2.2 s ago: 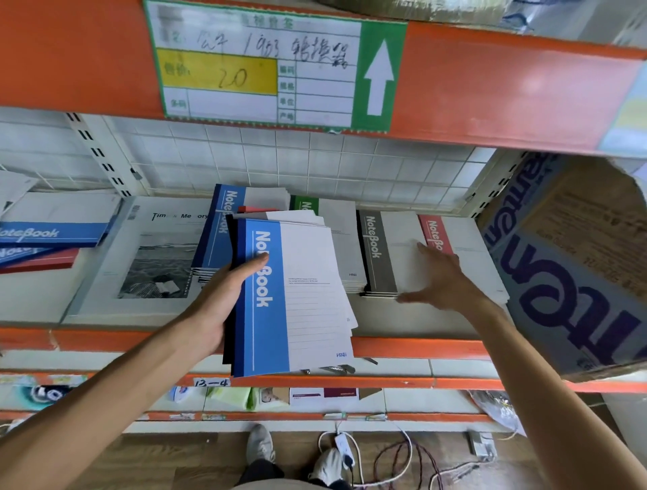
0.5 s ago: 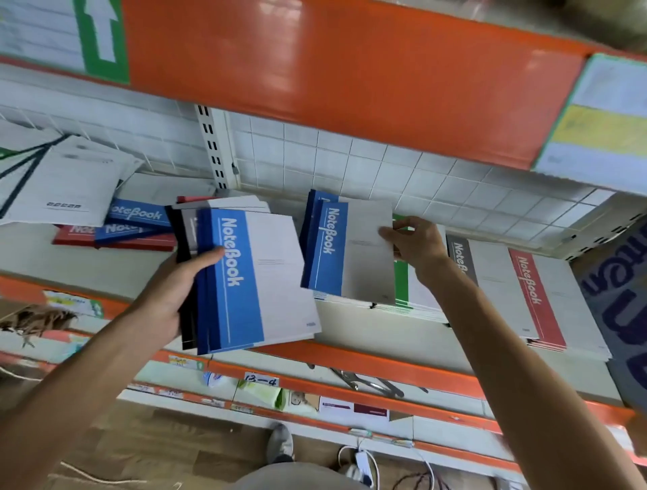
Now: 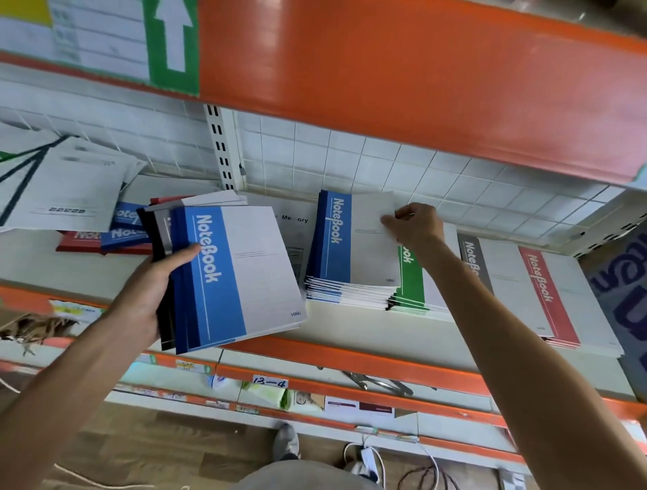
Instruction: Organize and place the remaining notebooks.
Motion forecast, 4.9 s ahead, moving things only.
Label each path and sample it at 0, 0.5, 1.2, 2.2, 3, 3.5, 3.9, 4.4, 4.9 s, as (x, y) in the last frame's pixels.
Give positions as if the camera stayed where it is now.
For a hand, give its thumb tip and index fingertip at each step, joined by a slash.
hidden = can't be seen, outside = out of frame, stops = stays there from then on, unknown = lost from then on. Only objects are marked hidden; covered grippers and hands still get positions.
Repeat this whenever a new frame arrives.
blue and white notebook: (245, 274) (269, 283) (370, 316) (351, 237) (344, 233) (344, 233) hidden hidden hidden
blue and white notebook: hidden hidden (292, 341) (242, 286) (242, 287) (294, 287) (356, 231) (364, 212) (364, 212)
gray and white notebook: hidden hidden hidden hidden hidden (221, 290) (242, 267) (239, 276) (337, 292)
left hand: (205, 245)/(206, 246) (233, 256)/(231, 253) (301, 284)/(293, 274) (218, 253)/(219, 248) (216, 256)/(215, 248) (234, 237)/(236, 239) (214, 230)/(215, 234) (213, 235)/(213, 239) (300, 237)/(286, 238)
right hand: (384, 216)/(392, 219) (358, 237)/(365, 236) (367, 282)/(375, 280) (376, 229)/(390, 231) (347, 298)/(367, 236) (324, 283)/(332, 282) (377, 231)/(389, 228) (376, 235)/(392, 237) (365, 279)/(376, 285)

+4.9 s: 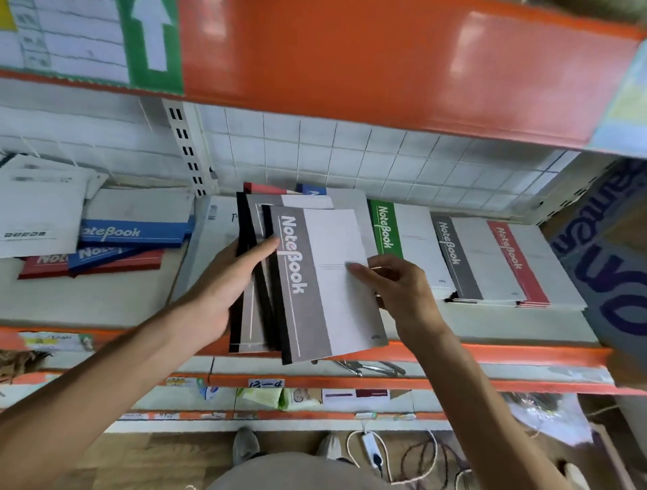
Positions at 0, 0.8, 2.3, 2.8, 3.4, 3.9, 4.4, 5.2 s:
gray and white notebook: (327, 283) (497, 251) (504, 256) hidden hidden hidden hidden hidden
gray and white notebook: (265, 273) (413, 270) (431, 295) (495, 256) (485, 257) (505, 258) hidden hidden
gray and white notebook: hidden (336, 305) (351, 317) (378, 287) (383, 290) (404, 295) (485, 259) (480, 256)
red and white notebook: (265, 188) (359, 194) (377, 211) (367, 208) (375, 210) (382, 214) (371, 210) (370, 212)
left hand: (283, 233)/(270, 236) (367, 242)/(351, 232) (381, 249)/(366, 246) (367, 249)/(353, 239) (375, 256)/(367, 249) (385, 263)/(379, 264) (369, 255)/(364, 250) (367, 258)/(365, 253)
right hand: (351, 267)/(362, 272) (515, 240)/(533, 241) (432, 282)/(430, 281) (503, 251)/(513, 249) (494, 246)/(500, 247) (430, 285)/(430, 287) (504, 249)/(517, 247) (496, 242)/(502, 241)

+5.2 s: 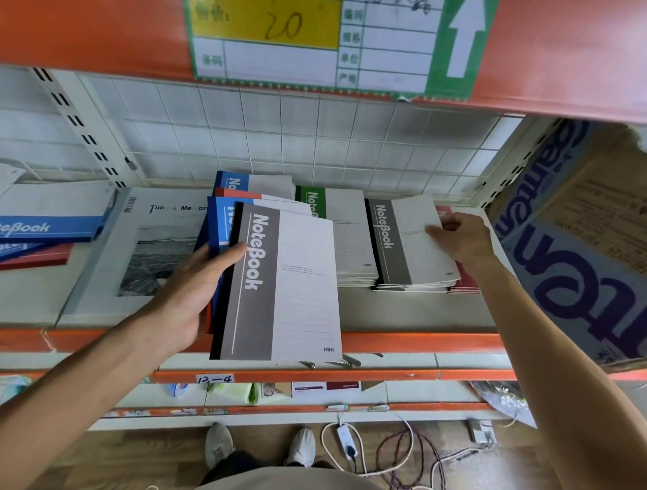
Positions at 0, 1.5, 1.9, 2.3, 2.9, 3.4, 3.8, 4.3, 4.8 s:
gray and white notebook: (282, 284) (422, 236) (412, 238) stops
blue and white notebook: (223, 224) (272, 270) (272, 275) (263, 276) (251, 214) (244, 214) (251, 214) stops
red and white notebook: (253, 195) (249, 191) (250, 197) (239, 195) (137, 256) (86, 257) (88, 249) (180, 238) (480, 227)
left hand: (248, 245)/(253, 240) (244, 238)/(245, 236) (246, 243)/(248, 242) (239, 249)/(242, 244) (89, 234)/(95, 229) (25, 234)/(41, 235) (29, 225)/(46, 223) (136, 223)/(147, 208) (285, 250)/(300, 220)
right hand: (427, 226)/(434, 225) (443, 221)/(443, 215) (436, 223)/(437, 217) (323, 253)/(320, 261) (287, 211)/(293, 210) (275, 204)/(283, 205) (274, 211)/(291, 204) (239, 256)/(237, 258) (524, 239)/(522, 239)

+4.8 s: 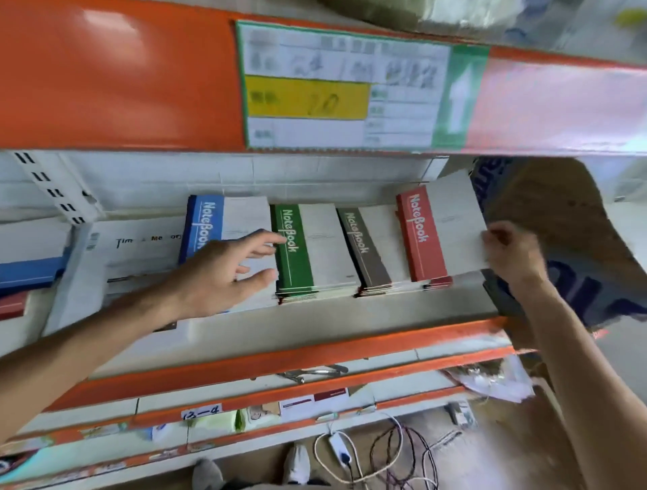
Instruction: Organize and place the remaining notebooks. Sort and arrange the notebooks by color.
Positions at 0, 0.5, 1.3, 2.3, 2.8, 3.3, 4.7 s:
red and white notebook: (445, 228) (443, 242) (440, 245) (433, 245) (420, 234) (420, 234) hidden
left hand: (277, 272)/(287, 240) (338, 280)/(343, 247) (338, 297)/(343, 261) (336, 290)/(342, 253) (280, 296)/(286, 255) outside outside
right hand: (483, 235)/(480, 235) (477, 244)/(480, 233) (429, 296)/(431, 249) (420, 230)/(433, 226) (321, 256)/(325, 231) (72, 328)/(69, 283) outside

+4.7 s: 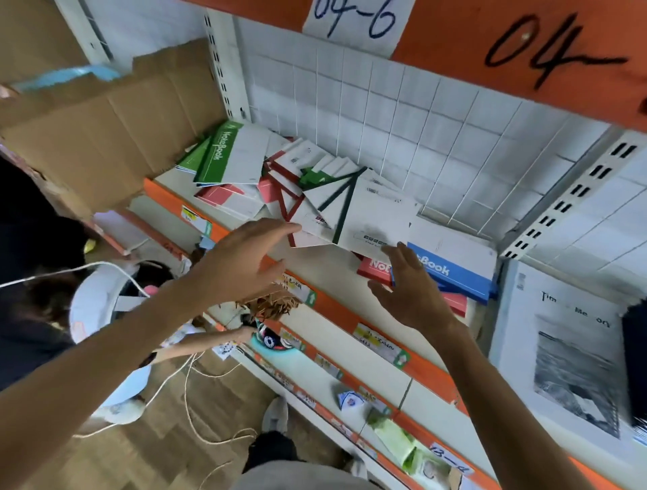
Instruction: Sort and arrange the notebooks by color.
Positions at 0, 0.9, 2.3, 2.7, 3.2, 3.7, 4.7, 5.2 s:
bunch of green and white notebooks: (372, 220) (370, 217) (301, 171) (266, 203) (276, 205) (285, 208) (271, 219) (256, 250)
bunch of green and white notebooks: (326, 172) (326, 172) (371, 204) (358, 192) (360, 160) (353, 175) (287, 178) (257, 203)
red and white notebook: hidden hidden (274, 153) (274, 153) (274, 153) (274, 153) (274, 153) (312, 184)
left hand: (288, 260)/(299, 227) (308, 226)/(322, 182) (284, 153)/(285, 148) (249, 179)/(249, 182) (255, 188)/(259, 185) (260, 190)/(266, 187) (256, 173)/(270, 185) (239, 187)/(239, 188)
right hand: (368, 283)/(383, 245) (356, 255)/(386, 230) (363, 243)/(372, 204) (335, 218)/(358, 194) (376, 187)/(375, 167) (357, 192)/(363, 180) (280, 204)/(282, 178) (335, 253)/(338, 210)

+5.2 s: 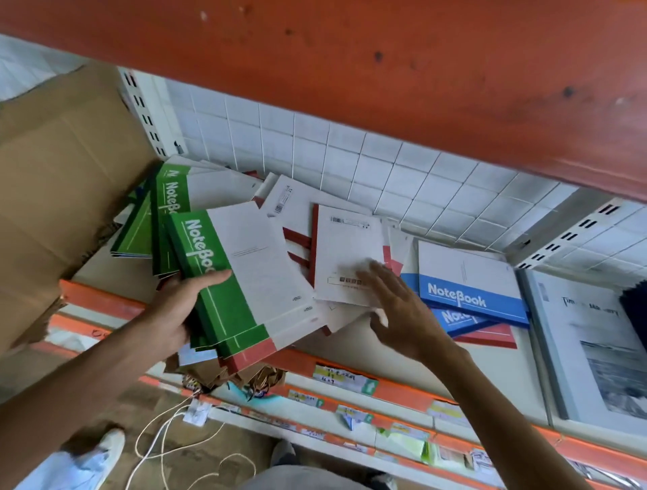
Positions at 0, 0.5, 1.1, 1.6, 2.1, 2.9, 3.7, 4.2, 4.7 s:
bunch of green and white notebooks: (265, 335) (276, 345) (290, 342) hidden hidden hidden hidden hidden hidden
bunch of green and white notebooks: (243, 271) (263, 269) (309, 282) (318, 241) (249, 243) (180, 229) (219, 241) (241, 247) (264, 254)
red and white notebook: (348, 256) (446, 243) (381, 324) (388, 336) (327, 334) (221, 312) (269, 331) (297, 341) (314, 357)
bunch of red and white notebooks: (298, 209) (298, 209) (298, 209) (298, 209) (344, 226) (323, 191) (348, 259) (319, 258) (359, 282)
left hand: (237, 274)/(229, 269) (257, 272)/(248, 257) (339, 309)/(332, 297) (341, 303)/(324, 297) (279, 305)/(266, 295) (209, 292)/(203, 283) unknown
right hand: (369, 315)/(361, 265) (503, 217)/(496, 226) (405, 265)/(398, 273) (411, 313)/(404, 299) (351, 261)/(365, 232) (365, 208)/(366, 203) (377, 249)/(368, 236) (384, 257)/(405, 249) (381, 274)/(388, 268)

